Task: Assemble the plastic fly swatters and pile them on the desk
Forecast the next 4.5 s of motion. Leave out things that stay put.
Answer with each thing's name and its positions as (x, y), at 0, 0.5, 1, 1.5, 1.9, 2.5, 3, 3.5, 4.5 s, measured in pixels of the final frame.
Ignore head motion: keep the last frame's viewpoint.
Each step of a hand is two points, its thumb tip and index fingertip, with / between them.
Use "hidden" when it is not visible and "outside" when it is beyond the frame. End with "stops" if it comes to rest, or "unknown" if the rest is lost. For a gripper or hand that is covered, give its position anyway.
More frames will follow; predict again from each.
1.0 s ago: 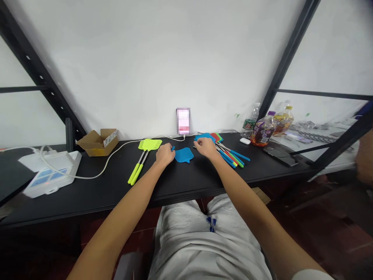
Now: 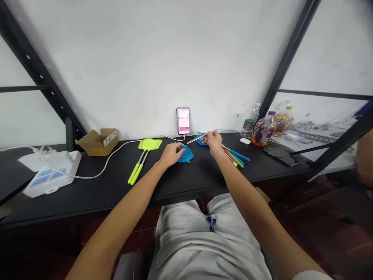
blue fly swatter head: (186, 155) (186, 155) (186, 155) (184, 154) (186, 151) (209, 125) (208, 125) (206, 127) (187, 138)
metal swatter rod: (202, 136) (199, 138) (191, 141) (180, 140) (181, 140) (188, 141) (189, 140) (188, 142) (177, 150)
blue swatter handle grip: (181, 147) (181, 146) (180, 149) (174, 146) (174, 146) hidden hidden hidden (164, 175)
left hand: (185, 149)/(185, 148) (184, 148)/(185, 146) (184, 148)/(186, 147) (178, 144)/(177, 143) (177, 144)/(177, 145) (182, 147)/(182, 149) (182, 147)/(182, 151) (181, 148)/(183, 152) (179, 151)/(176, 155)
right hand: (207, 131)/(210, 133) (203, 132)/(204, 134) (191, 138)/(192, 141) (183, 155)/(191, 152) (187, 158)/(194, 155) (202, 132)/(207, 134) (200, 132)/(204, 134) (198, 134)/(200, 136) (189, 138)/(190, 145)

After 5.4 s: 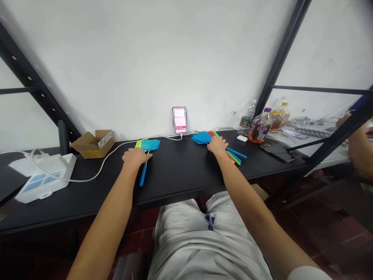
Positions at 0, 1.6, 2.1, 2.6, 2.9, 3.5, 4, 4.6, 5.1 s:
blue fly swatter head: (202, 137) (215, 122) (214, 129) (219, 124) (178, 138) (175, 148) stops
metal swatter rod: hidden (199, 135) (194, 141) (200, 146) (204, 159) (199, 159) (198, 158) (197, 158) (193, 156)
blue swatter handle grip: (237, 152) (192, 137) (182, 148) (171, 145) (162, 141) hidden hidden hidden hidden
right hand: (210, 145)/(214, 140) (199, 129)/(196, 137) (203, 129)/(201, 136) (207, 124)/(206, 135) (185, 139)/(185, 150) (185, 156)/(185, 158) (185, 157)/(187, 157) stops

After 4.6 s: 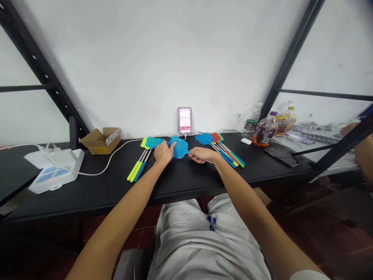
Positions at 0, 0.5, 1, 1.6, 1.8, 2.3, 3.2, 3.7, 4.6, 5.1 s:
blue fly swatter head: (179, 148) (178, 147) (174, 145) (177, 147) (178, 147) (178, 147) (181, 146) (181, 146) (213, 113) (218, 114)
metal swatter rod: (202, 158) (197, 156) (195, 155) (193, 153) (193, 153) (193, 153) (192, 153) (193, 153) (211, 148) (206, 147)
left hand: (175, 142)/(169, 145) (174, 142)/(168, 146) (169, 141)/(165, 147) (172, 142)/(166, 145) (172, 142)/(167, 145) (174, 142)/(169, 147) (177, 142)/(172, 147) (178, 143)/(173, 149) (173, 147)/(175, 147) (181, 149)/(181, 149)
right hand: (189, 156)/(193, 156) (188, 155)/(194, 156) (189, 151)/(196, 154) (189, 158)/(195, 157) (189, 158)/(195, 157) (189, 158)/(196, 157) (188, 158)/(191, 152) (187, 158)/(191, 152) (208, 128)/(206, 135) (209, 128)/(206, 136)

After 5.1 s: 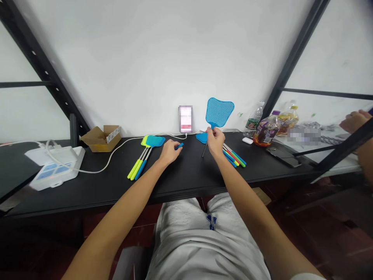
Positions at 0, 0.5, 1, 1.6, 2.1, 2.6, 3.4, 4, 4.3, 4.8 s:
blue fly swatter head: (219, 112) (233, 119) (230, 120) (215, 120) (210, 122) (201, 130) (167, 132) (161, 138) stops
metal swatter rod: (206, 145) (201, 136) (199, 136) (194, 139) (192, 143) (188, 148) (161, 143) (156, 148) (156, 149) (156, 151)
blue swatter handle grip: (180, 145) (182, 147) (182, 147) (184, 147) (184, 151) (172, 169) (153, 167) (147, 173) stops
blue fly swatter head: (202, 138) (202, 138) (202, 138) (202, 138) (202, 138) (202, 138) (202, 138) (202, 138) (205, 125) (207, 129)
blue swatter handle grip: hidden hidden hidden hidden hidden hidden hidden hidden (235, 153) (198, 143)
left hand: (181, 147)/(181, 148) (184, 150)/(183, 151) (184, 149)/(183, 151) (186, 149)/(186, 149) (190, 151)/(189, 153) (189, 150)/(186, 154) (162, 145)/(159, 147) (156, 151)/(152, 149) (157, 154)/(151, 150) (155, 151)/(150, 147)
right hand: (210, 127)/(207, 134) (213, 124)/(205, 132) (210, 125)/(203, 134) (193, 133)/(190, 140) (192, 135)/(193, 146) (186, 143)/(191, 154) (215, 144)/(217, 141) (216, 146)/(216, 142) (219, 140)/(217, 137) (208, 131)/(207, 129)

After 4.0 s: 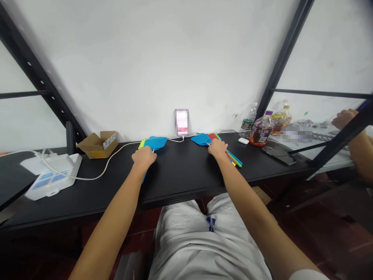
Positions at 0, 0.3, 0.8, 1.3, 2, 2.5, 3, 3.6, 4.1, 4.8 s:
blue fly swatter head: (201, 138) (199, 128) (200, 133) (222, 127) (208, 124) (219, 111) (175, 146) (176, 152) (173, 150) (178, 154)
metal swatter rod: hidden (210, 137) (206, 138) (202, 139) (199, 143) (213, 136) (192, 150) stops
blue swatter handle grip: hidden (231, 154) (194, 146) (187, 148) (191, 156) (180, 149) hidden hidden hidden (167, 147)
left hand: (154, 155)/(150, 153) (155, 158)/(149, 154) (152, 155)/(147, 151) (182, 155)/(179, 153) (190, 164)/(186, 167) (180, 156)/(177, 159) unknown
right hand: (212, 147)/(213, 144) (215, 141)/(213, 139) (204, 133)/(202, 131) (197, 136)/(196, 143) (196, 138)/(197, 146) (213, 130)/(209, 131) (190, 151)/(192, 151) (188, 152)/(194, 155) (186, 153)/(198, 155) (194, 152)/(195, 151)

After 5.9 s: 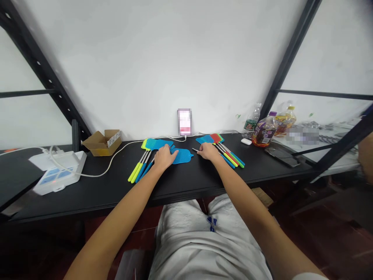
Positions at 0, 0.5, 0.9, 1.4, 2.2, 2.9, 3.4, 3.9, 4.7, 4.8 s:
blue fly swatter head: (183, 156) (183, 156) (183, 156) (183, 156) (183, 156) (183, 156) (183, 158) (202, 138) (205, 128) (205, 128)
metal swatter rod: (196, 150) (199, 141) (197, 139) (196, 141) (194, 142) (187, 142) (178, 142) (180, 141) (185, 143) (185, 142)
left hand: (177, 151)/(170, 150) (179, 151)/(179, 153) (182, 153)/(181, 153) (181, 152)/(180, 152) (182, 152)/(183, 152) (181, 149)/(182, 149) (175, 148)/(176, 147) (176, 149)/(178, 149) (179, 151)/(182, 152) (178, 151)/(181, 152)
right hand: (198, 153)/(200, 152) (203, 137)/(203, 138) (205, 135)/(207, 136) (203, 135)/(206, 136) (203, 134)/(205, 135) (185, 151)/(188, 149) (185, 165)/(186, 150) (199, 139)/(204, 138) (201, 133)/(202, 133) (201, 133)/(201, 134)

